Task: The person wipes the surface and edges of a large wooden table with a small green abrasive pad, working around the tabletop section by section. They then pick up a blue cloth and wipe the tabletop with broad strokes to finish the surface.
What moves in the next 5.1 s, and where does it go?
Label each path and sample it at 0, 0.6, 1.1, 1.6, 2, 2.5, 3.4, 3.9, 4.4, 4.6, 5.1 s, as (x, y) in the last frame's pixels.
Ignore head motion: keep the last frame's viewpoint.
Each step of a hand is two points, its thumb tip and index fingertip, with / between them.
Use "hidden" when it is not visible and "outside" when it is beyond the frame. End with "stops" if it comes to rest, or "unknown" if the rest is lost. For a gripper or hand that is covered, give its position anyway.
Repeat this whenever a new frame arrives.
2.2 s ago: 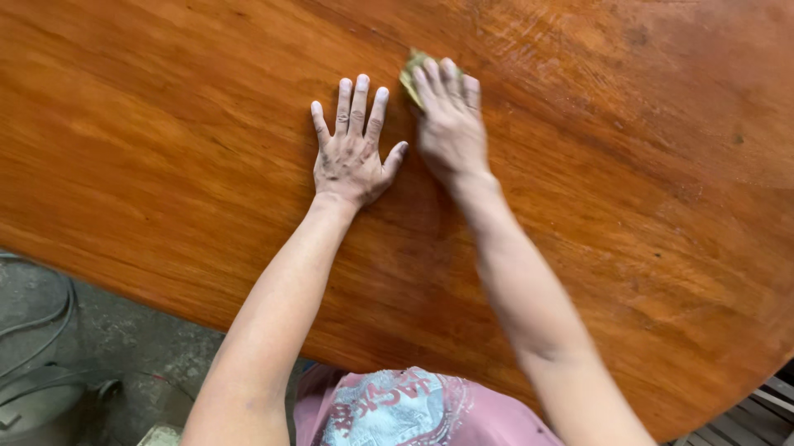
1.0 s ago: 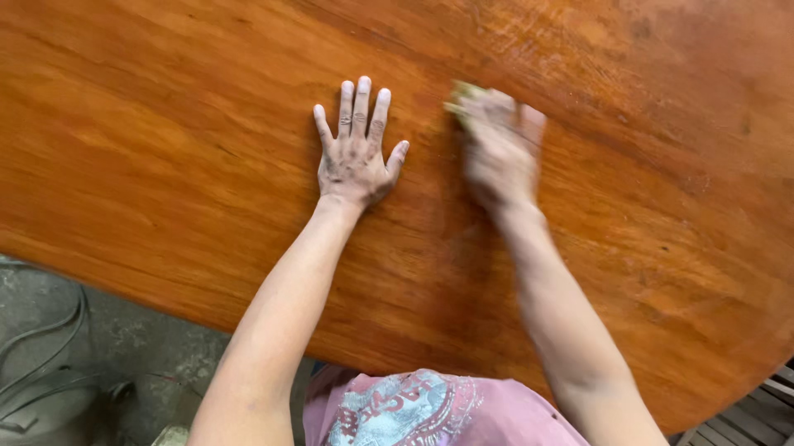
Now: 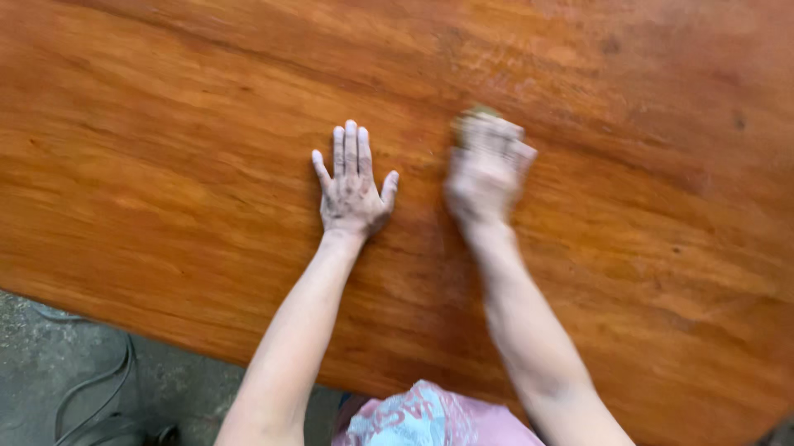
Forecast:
small green abrasive pad: (479, 124) (560, 128) (583, 166) (604, 203) (600, 205) (556, 241) (575, 168) (476, 134) (317, 69) (518, 129) (493, 112)
left hand: (394, 176)/(359, 130) (393, 175)/(358, 130) (393, 163)/(355, 117) (511, 144)/(480, 98) (428, 153)/(402, 113) (524, 263)/(508, 225) (554, 181)/(592, 158) (470, 163)/(487, 132) (341, 110)/(359, 80) (494, 163)/(518, 137) (466, 145)/(497, 126)
right hand: (476, 152)/(492, 117) (540, 166)/(563, 140) (603, 209)/(618, 187) (582, 222)/(599, 202) (581, 222)/(599, 201) (582, 239)/(574, 244) (558, 269)/(610, 261) (548, 272)/(602, 263) stops

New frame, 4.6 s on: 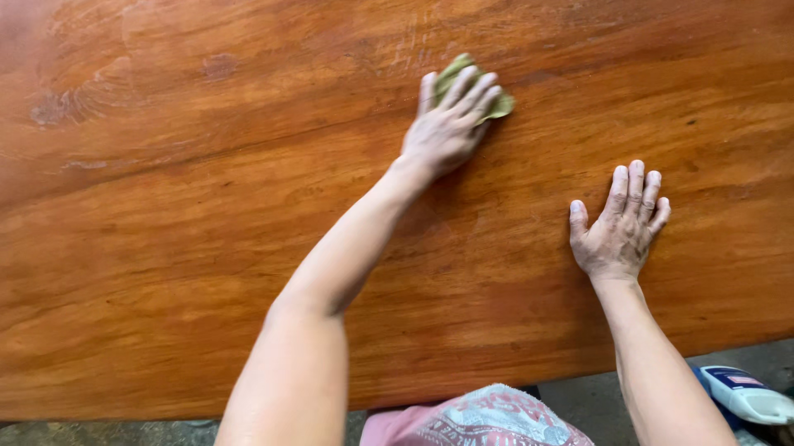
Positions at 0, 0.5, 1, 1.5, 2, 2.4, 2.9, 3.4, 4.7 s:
small green abrasive pad: (471, 88) (441, 86) (495, 98) (129, 209) (569, 147) (208, 174) (447, 148) (480, 86) (503, 284)
left hand: (467, 129)/(475, 95) (434, 127)/(451, 97) (495, 129)/(514, 87) (170, 197)/(166, 176) (581, 173)/(584, 127) (270, 152)/(217, 140) (475, 190)/(466, 144) (517, 103)/(496, 61) (531, 308)/(514, 267)
right hand: (575, 204)/(624, 168) (575, 204)/(623, 167) (576, 206)/(626, 169) (577, 201)/(627, 166) (582, 197)/(630, 165) (579, 200)/(627, 164) (577, 192)/(625, 157) (564, 189)/(613, 152) (669, 366)/(708, 336)

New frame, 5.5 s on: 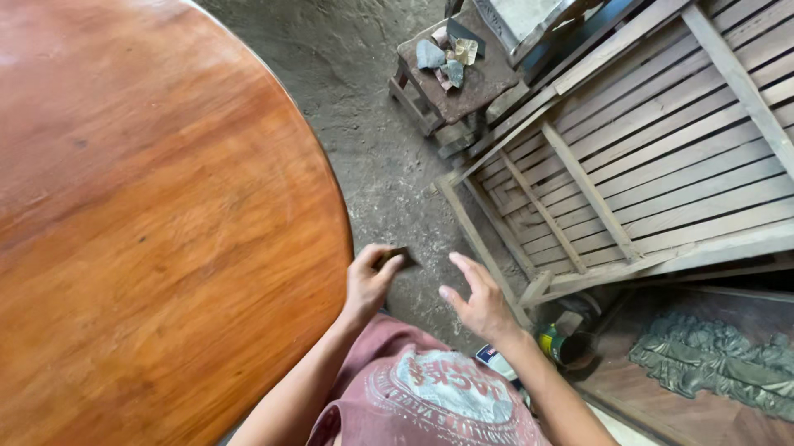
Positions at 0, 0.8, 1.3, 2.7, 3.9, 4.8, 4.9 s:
blue cloth: (470, 401) (470, 401) (470, 401) (477, 386) (208, 361) (243, 282) (244, 282)
left hand: (398, 258)/(396, 253) (343, 296)/(341, 296) (363, 432)/outside (464, 405)/(492, 398) outside (247, 402)/(215, 362) (247, 396)/(223, 352)
right hand: (443, 291)/(453, 255) (427, 109)/(437, 104) (334, 245)/(309, 235) (388, 388)/(384, 387) (198, 351)/(159, 330) (210, 321)/(207, 257) (213, 324)/(215, 261)

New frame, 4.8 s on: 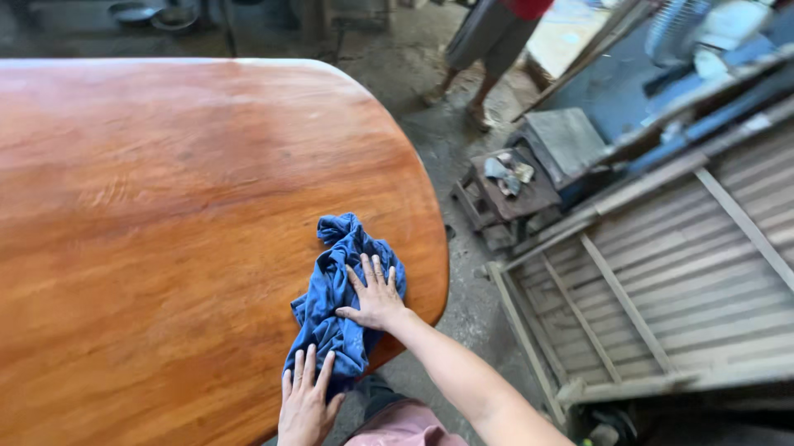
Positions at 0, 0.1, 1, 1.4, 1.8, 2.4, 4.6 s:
blue cloth: (345, 301) (344, 306) (362, 301) (364, 300) (368, 298) (363, 302) (386, 220)
left hand: (342, 396)/(331, 348) (335, 396)/(330, 347) (334, 350)/(340, 331) (334, 350)/(340, 331) (334, 350)/(339, 330) (330, 358)/(335, 336) (404, 251)/(384, 218)
right hand: (336, 313)/(348, 263) (338, 315)/(352, 268) (345, 314)/(360, 271) (345, 315)/(359, 271) (345, 315)/(358, 271) (344, 314)/(358, 271) (394, 229)/(395, 208)

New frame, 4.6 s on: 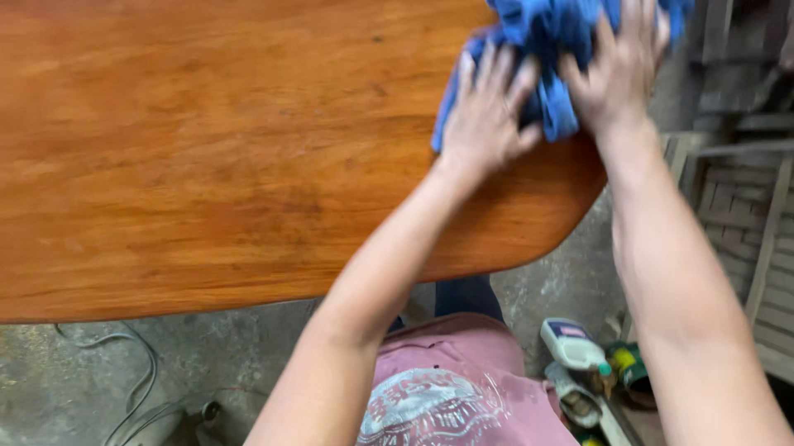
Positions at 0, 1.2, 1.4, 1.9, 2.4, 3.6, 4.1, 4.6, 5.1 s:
blue cloth: (546, 56) (255, 225) (247, 226) (80, 223) (59, 229) (62, 291) (218, 227) (71, 255) outside
left hand: (553, 127)/(545, 43) (293, 266)/(224, 240) (299, 245)/(245, 207) (90, 216)/(14, 214) (52, 214)/outside (89, 279)/(48, 294) (257, 236)/(203, 228) (88, 259)/(52, 248) outside
right hand: (557, 71)/(583, 19) (261, 239)/(263, 211) (292, 208)/(285, 182) (378, 70)/outside (367, 76)/(370, 5) (410, 69)/(422, 13) (277, 180)/(249, 146) (77, 274)/(39, 238) outside

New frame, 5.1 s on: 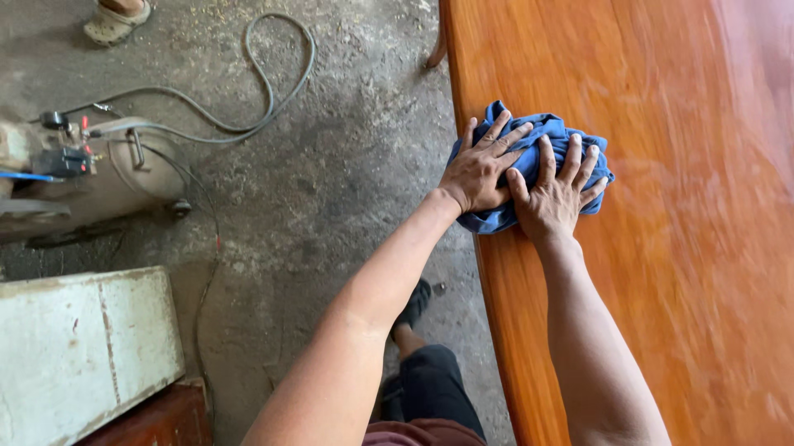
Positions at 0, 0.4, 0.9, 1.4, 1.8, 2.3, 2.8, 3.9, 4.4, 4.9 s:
blue cloth: (527, 167) (512, 70) outside outside (499, 23) (570, 335) (644, 85) outside outside outside
left hand: (517, 181)/(532, 143) (496, 84)/(507, 45) outside outside (475, 69)/(503, 23) (553, 288)/(611, 286) outside outside outside outside
right hand: (506, 173)/(543, 140) (486, 76)/(520, 41) outside outside (474, 52)/(507, 28) (558, 388)/(581, 411) (589, 33)/(666, 41) outside unknown

